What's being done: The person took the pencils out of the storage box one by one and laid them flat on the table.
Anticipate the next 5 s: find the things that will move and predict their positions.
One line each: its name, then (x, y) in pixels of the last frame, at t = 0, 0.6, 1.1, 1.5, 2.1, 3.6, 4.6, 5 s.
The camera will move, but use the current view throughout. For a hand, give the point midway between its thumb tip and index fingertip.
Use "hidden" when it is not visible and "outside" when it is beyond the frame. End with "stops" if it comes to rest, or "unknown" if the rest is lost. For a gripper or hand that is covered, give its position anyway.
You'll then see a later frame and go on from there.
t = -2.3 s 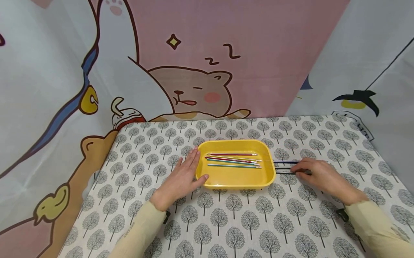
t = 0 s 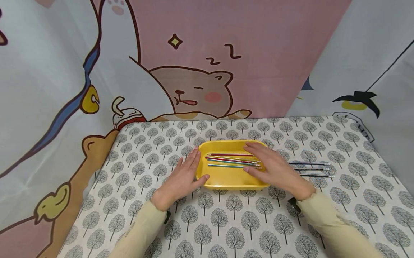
teal pencil: (235, 167) (235, 167) (235, 167) (235, 167) (235, 168) (236, 169) (239, 159) (243, 156)
right hand: (249, 158) (233, 162) (229, 167) (230, 168) (230, 171) (233, 169) (238, 159) (242, 157)

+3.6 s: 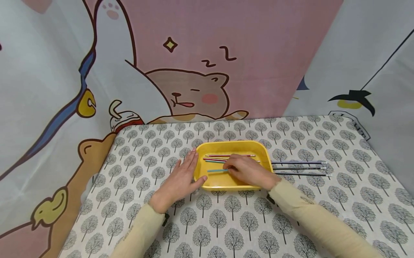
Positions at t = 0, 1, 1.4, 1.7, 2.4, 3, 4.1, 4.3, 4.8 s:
teal pencil: (234, 169) (236, 160) (240, 157) (248, 155) (268, 156) (283, 162) (302, 171) (303, 172) (302, 174)
right hand: (231, 170) (236, 160) (239, 157) (246, 156) (267, 157) (281, 162) (304, 171) (306, 173) (303, 177)

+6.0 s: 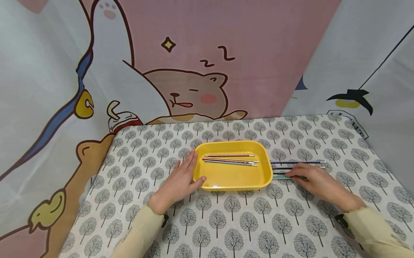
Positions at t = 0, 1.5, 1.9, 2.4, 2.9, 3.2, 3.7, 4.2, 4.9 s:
right hand: (295, 179) (294, 182) (294, 182) (297, 183) (300, 172) (288, 166) (262, 159) (238, 158) (227, 164)

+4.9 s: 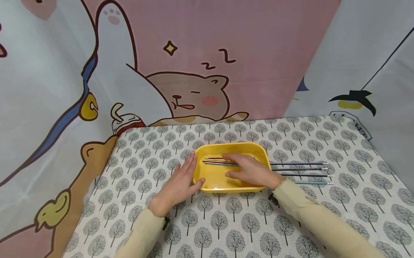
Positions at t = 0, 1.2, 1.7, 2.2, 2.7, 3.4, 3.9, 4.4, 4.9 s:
light blue pencil: (231, 165) (234, 170) (233, 173) (233, 173) (233, 170) (234, 165) (237, 165) (245, 165) (260, 166)
right hand: (228, 165) (231, 172) (233, 175) (233, 175) (232, 171) (233, 167) (237, 166) (247, 167) (263, 167)

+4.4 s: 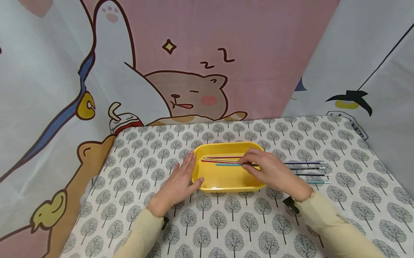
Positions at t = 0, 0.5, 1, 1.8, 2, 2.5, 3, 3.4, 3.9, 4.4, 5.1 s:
light blue pencil: (244, 165) (259, 165) (276, 168) (298, 171) (301, 173) (306, 176) (304, 182) (301, 185) stops
right hand: (246, 166) (261, 166) (277, 169) (299, 173) (303, 174) (307, 178) (304, 183) (301, 186) (300, 188) stops

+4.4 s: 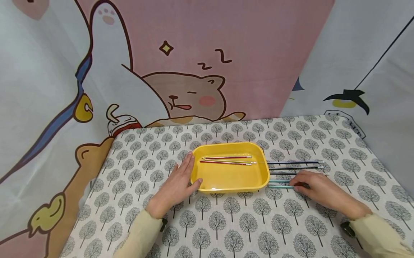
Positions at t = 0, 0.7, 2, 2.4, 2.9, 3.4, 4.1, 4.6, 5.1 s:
right hand: (297, 188) (297, 189) (288, 173) (274, 168) (255, 165) (241, 163) (222, 155) (214, 154) (213, 160)

